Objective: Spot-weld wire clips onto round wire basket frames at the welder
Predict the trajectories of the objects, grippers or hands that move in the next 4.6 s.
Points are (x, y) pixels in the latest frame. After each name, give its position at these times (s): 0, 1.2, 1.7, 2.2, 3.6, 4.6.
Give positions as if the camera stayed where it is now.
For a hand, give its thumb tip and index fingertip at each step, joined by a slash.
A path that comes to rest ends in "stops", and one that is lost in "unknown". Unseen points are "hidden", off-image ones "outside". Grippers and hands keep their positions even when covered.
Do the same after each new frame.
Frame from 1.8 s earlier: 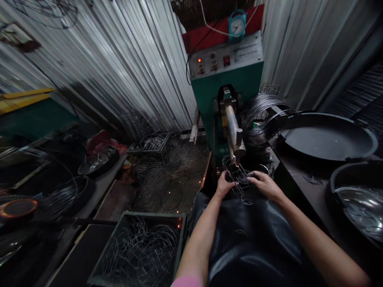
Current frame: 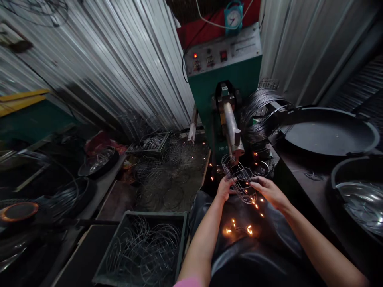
left hand: (237, 180)/(234, 177) (232, 171)/(236, 176) (240, 188)/(235, 176) (241, 184)/(232, 172) (242, 181)/(233, 173) (237, 175)/(231, 169)
right hand: (249, 183)/(248, 184) (245, 175)/(245, 178) (252, 188)/(251, 190) (245, 172)/(243, 173) (248, 182)/(248, 185) (247, 176)/(247, 178)

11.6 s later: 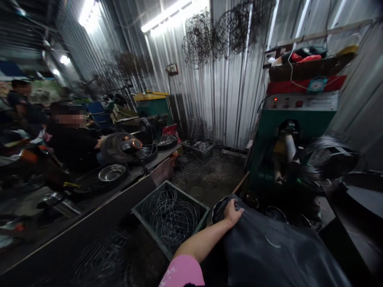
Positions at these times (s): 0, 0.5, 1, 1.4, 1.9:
black thermos bottle: hidden hidden (307, 210) (293, 199) (285, 191)
black thermos lid: hidden hidden (327, 187) (310, 182) (301, 174)

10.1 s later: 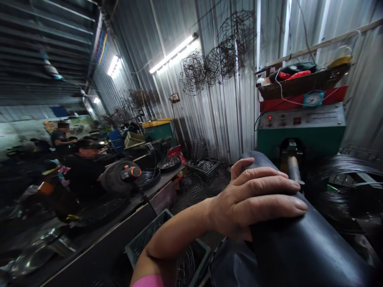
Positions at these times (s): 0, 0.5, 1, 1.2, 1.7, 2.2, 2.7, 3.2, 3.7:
black thermos bottle: (293, 231) (295, 260) (288, 256) (291, 262) (292, 264) (291, 266) (295, 267) (285, 250) (266, 232)
black thermos lid: hidden hidden outside (333, 264) (324, 259) (325, 268) (329, 266) (313, 249) (282, 225)
left hand: (286, 235)/(298, 205) (296, 263)/(303, 238) outside/(295, 240) outside/(300, 248) outside/(301, 250) outside/(304, 254) outside/(303, 252) (295, 280)/(290, 236) (271, 255)/(269, 220)

